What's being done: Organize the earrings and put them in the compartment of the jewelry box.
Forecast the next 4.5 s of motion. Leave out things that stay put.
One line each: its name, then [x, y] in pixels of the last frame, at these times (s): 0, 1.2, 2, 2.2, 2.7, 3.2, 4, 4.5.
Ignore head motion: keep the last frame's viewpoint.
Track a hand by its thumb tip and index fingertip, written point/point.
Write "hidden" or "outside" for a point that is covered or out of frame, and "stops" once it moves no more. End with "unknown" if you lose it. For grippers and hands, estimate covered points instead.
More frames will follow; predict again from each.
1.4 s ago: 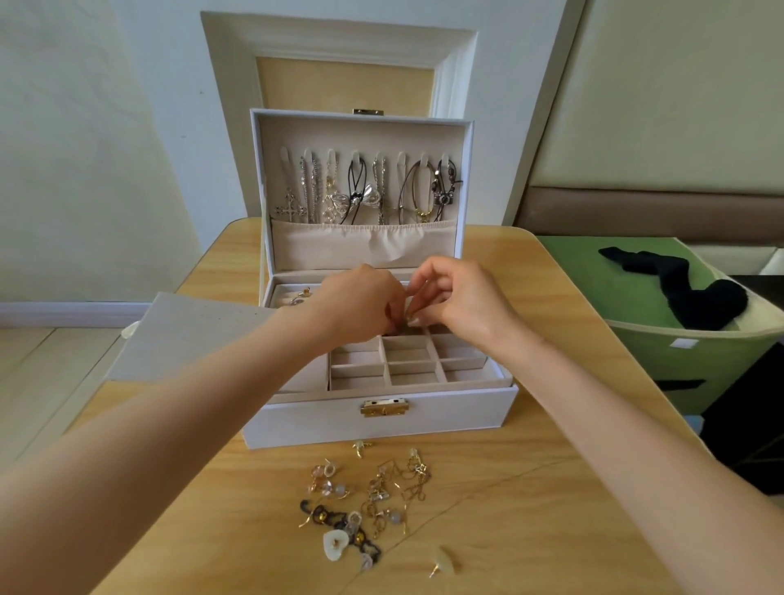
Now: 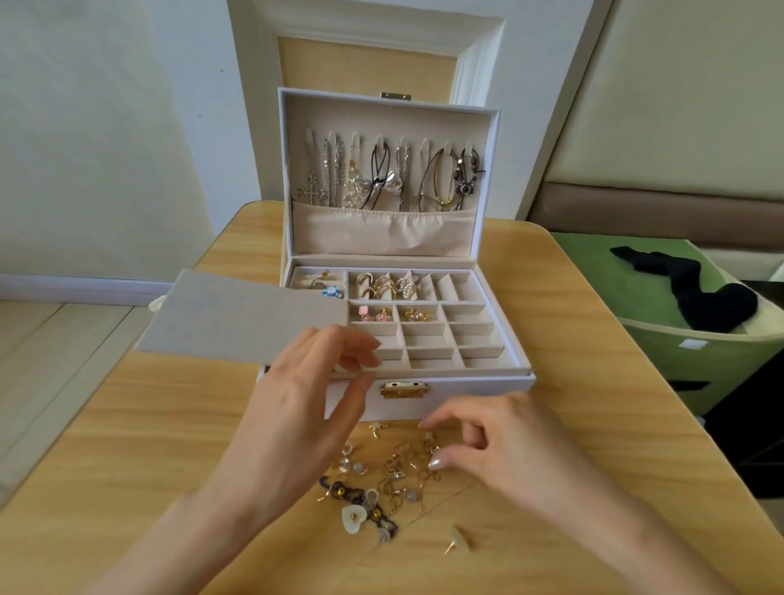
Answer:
small pale stud earring: [376, 428] [376, 428] [376, 428] [376, 428] [376, 428] [376, 428] [377, 429] [420, 387]
small pale stud earring: hidden hidden hidden hidden [435, 459] [454, 457] [446, 428] [485, 369]
gold bow earring: [429, 451] [429, 451] [428, 467] [427, 467] [428, 475] [441, 470] stops
left hand: [374, 374]/[381, 356] [389, 463]/[373, 450] [329, 469]/[303, 443] [324, 486]/[299, 449] [333, 499]/[298, 457] [344, 512]/[307, 462] [369, 465]/[365, 436] [420, 394]/[408, 394]
right hand: [418, 457]/[411, 424] [456, 422]/[465, 429] [439, 464]/[441, 457] [437, 467]/[426, 444] [434, 470]/[438, 471] [447, 458]/[457, 460] [436, 442]/[452, 439] [484, 386]/[485, 382]

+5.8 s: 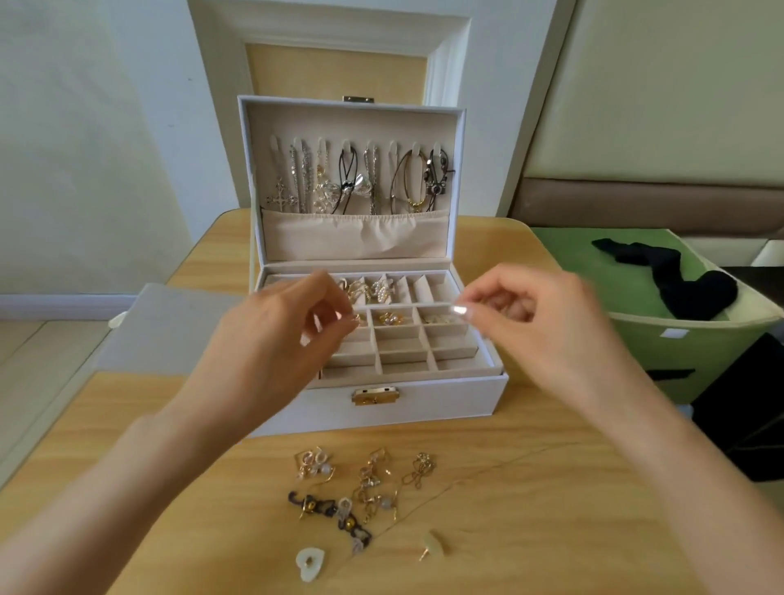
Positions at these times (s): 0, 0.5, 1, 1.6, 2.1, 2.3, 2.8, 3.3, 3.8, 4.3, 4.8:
white ring stud earring: [321, 458] [321, 458] [316, 465] [413, 423] [400, 429] [403, 434] [399, 410] [358, 336] [357, 343] [356, 351] [356, 351]
white ring stud earring: [307, 459] [307, 459] hidden hidden hidden hidden [359, 445] [346, 325] [344, 338] [343, 352] [343, 352]
left hand: [352, 324]/[352, 318] [307, 464]/[310, 438] [294, 534]/[294, 473] [350, 548]/[345, 509] [356, 499]/[342, 505] [360, 477]/[351, 483] [361, 446]/[357, 445] [350, 323]/[339, 322] [346, 336]/[337, 331] [329, 315]/[316, 305] [297, 478]/[284, 457]
right hand: [455, 313]/[453, 315] [358, 438]/[347, 431] [321, 475]/[312, 469] [408, 432]/[425, 433] [400, 441]/[396, 429] [402, 442]/[398, 438] [404, 415]/[388, 404] [359, 330]/[343, 309] [373, 327]/[343, 313] [373, 298]/[368, 292] [316, 461]/[309, 455]

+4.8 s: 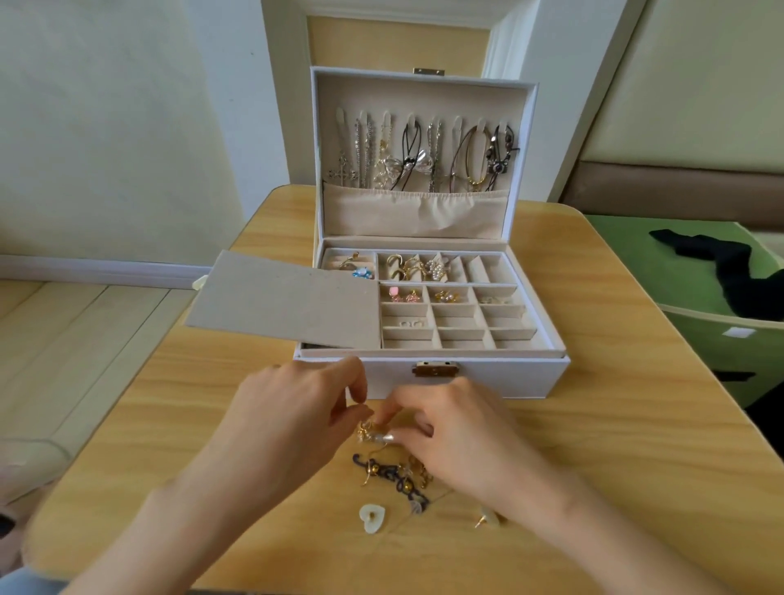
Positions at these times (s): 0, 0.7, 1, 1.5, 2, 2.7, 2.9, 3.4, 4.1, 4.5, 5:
black cat earring: [376, 467] [376, 467] [376, 467] [376, 467] [376, 467] [376, 467] [376, 467] [376, 467] [376, 467] [376, 467] [392, 457]
gold square earring: [365, 431] hidden hidden hidden hidden [385, 414] [384, 417] [384, 418] [389, 420] stops
left hand: [357, 439]/[349, 417] [376, 404]/[375, 393] [376, 402]/[373, 392] [408, 430]/[399, 417] [401, 427]/[395, 420] [389, 405]/[387, 397] [393, 405]/[388, 398] [392, 406]/[387, 398] [396, 418]/[394, 408] [397, 422]/[398, 415] [387, 417]/[396, 413]
right hand: [378, 424]/[370, 419] [398, 431]/[404, 424] [438, 438]/[448, 436] [442, 442]/[454, 436] [494, 416]/[499, 412] [440, 459]/[451, 440] [447, 422]/[455, 416] [409, 439]/[407, 421] [421, 472]/[425, 449] [415, 454]/[427, 449] [400, 461]/[411, 467]

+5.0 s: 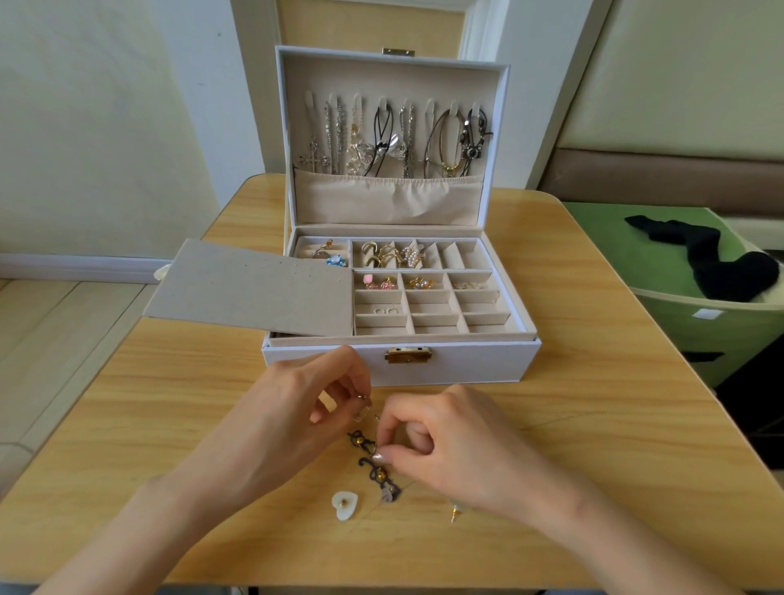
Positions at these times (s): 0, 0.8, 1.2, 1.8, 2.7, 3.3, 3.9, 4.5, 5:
black cat earring: [361, 442] [391, 420] [425, 403] [461, 384] [464, 370] [461, 354] [514, 273] [485, 294] [477, 298]
black cat earring: [381, 478] [381, 478] [381, 478] [381, 478] [376, 461] [398, 397] [478, 305] stops
gold square earring: [365, 409] [365, 407] [366, 411] hidden hidden [361, 440] stops
left hand: [360, 403]/[368, 399] [371, 406]/[372, 401] [371, 395]/[364, 385] [365, 424]/[368, 423] [411, 455]/[392, 450] [402, 377]/[385, 394] [470, 294]/[474, 291] [444, 273]/[449, 274] [362, 313]/[370, 311]
right hand: [373, 446]/[384, 452] [409, 410]/[414, 407] [435, 384]/[431, 386] [458, 371]/[464, 371] [460, 361]/[471, 352] [474, 350]/[450, 327] [525, 266]/[524, 256] [494, 284]/[496, 275] [489, 282]/[490, 282]

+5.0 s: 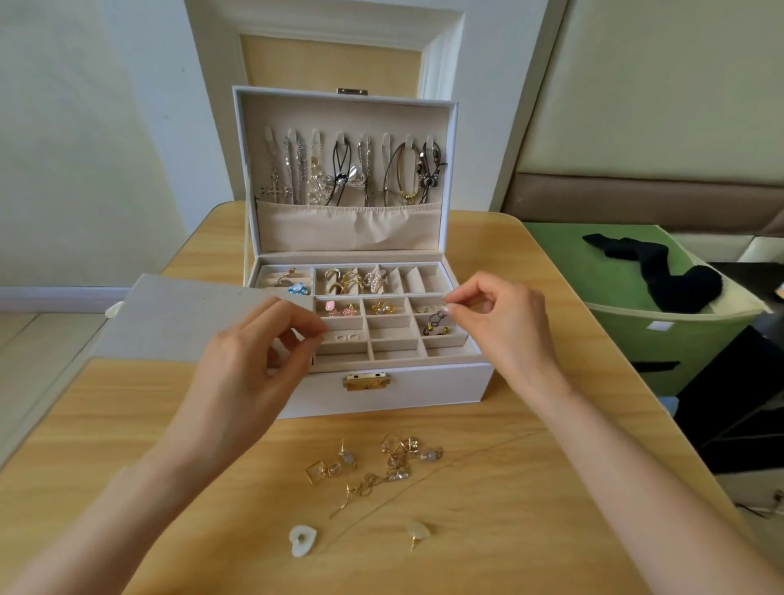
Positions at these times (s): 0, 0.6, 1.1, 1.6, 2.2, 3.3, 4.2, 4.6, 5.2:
white heart earring: [301, 539] [301, 539] [307, 537] [349, 425] [383, 333] stops
white heart earring: [419, 531] [419, 531] [413, 530] [409, 343] [401, 327] [395, 326] stops
left hand: [318, 343]/[325, 341] [354, 445]/[336, 426] [338, 576]/[330, 527] [375, 338]/[369, 332] [393, 323]/[400, 320] [319, 323]/[323, 330] [339, 440]/[313, 429] [343, 463]/[339, 441] [327, 494]/[315, 457]
right hand: [447, 306]/[447, 306] [442, 319]/[446, 317] [405, 556]/[380, 534] [406, 352]/[412, 344] [394, 325]/[395, 322] [402, 325]/[392, 328] [375, 402]/[381, 401] [393, 428]/[399, 428] [412, 447]/[405, 440]

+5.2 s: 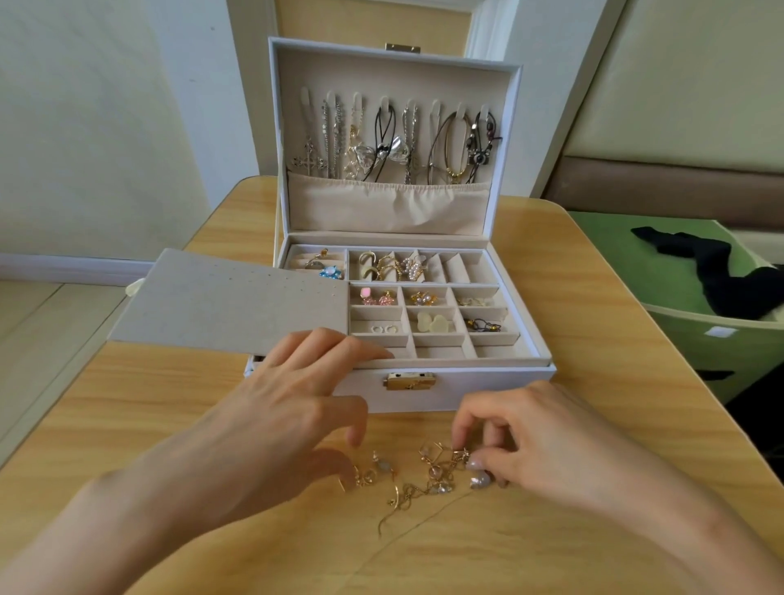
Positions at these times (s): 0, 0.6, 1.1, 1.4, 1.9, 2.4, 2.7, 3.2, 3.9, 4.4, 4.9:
gold square earring: [358, 478] [358, 478] [362, 476] [362, 475] [382, 361] [391, 321] [389, 328] [386, 340] [381, 356] stops
gold square earring: [432, 454] [432, 454] [432, 473] [426, 472] [445, 398] [431, 309] [397, 316] [395, 333] [398, 353] stops
left hand: [362, 503]/[350, 461] [350, 521]/[342, 476] [378, 528]/[378, 485] [395, 512]/[379, 502] [395, 375]/[385, 366] [398, 322]/[386, 316] [386, 348]/[384, 342] [390, 361]/[384, 357] [331, 319]/[369, 323] [366, 493]/[380, 453] [390, 478]/[388, 473]
right hand: [456, 457]/[449, 448] [422, 450]/[416, 428] [426, 467]/[417, 461] [421, 472]/[436, 468] [451, 403]/[461, 406] [435, 314]/[440, 320] [399, 313]/[408, 321] [391, 331]/[404, 338] [393, 330]/[404, 339] [448, 433]/[448, 423] [442, 466]/[459, 450]

